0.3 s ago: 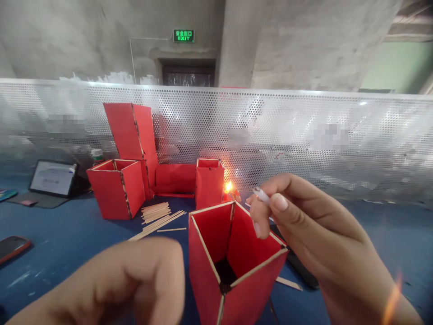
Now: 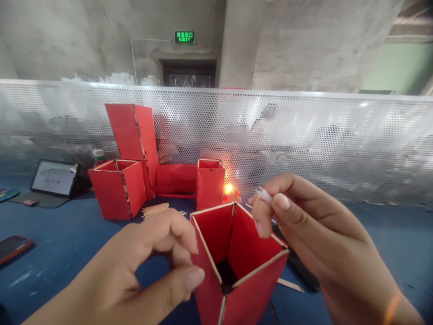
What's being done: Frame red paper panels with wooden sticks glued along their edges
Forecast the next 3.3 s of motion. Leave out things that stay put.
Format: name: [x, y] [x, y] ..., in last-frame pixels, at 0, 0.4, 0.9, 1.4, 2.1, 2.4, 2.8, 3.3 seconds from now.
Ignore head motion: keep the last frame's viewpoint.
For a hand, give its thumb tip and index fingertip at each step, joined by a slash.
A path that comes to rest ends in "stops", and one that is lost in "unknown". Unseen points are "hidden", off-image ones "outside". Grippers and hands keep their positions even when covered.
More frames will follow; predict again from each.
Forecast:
short white glue stick: [265, 195] [286, 184] [283, 186] [283, 185] [281, 185] [280, 185] [281, 185] [300, 189]
right hand: [270, 194]/[265, 209] [289, 183]/[282, 197] [288, 183]/[283, 198] [289, 183]/[282, 198] [287, 183]/[281, 198] [284, 184]/[278, 195] [283, 183]/[279, 194] [303, 186]/[297, 201]

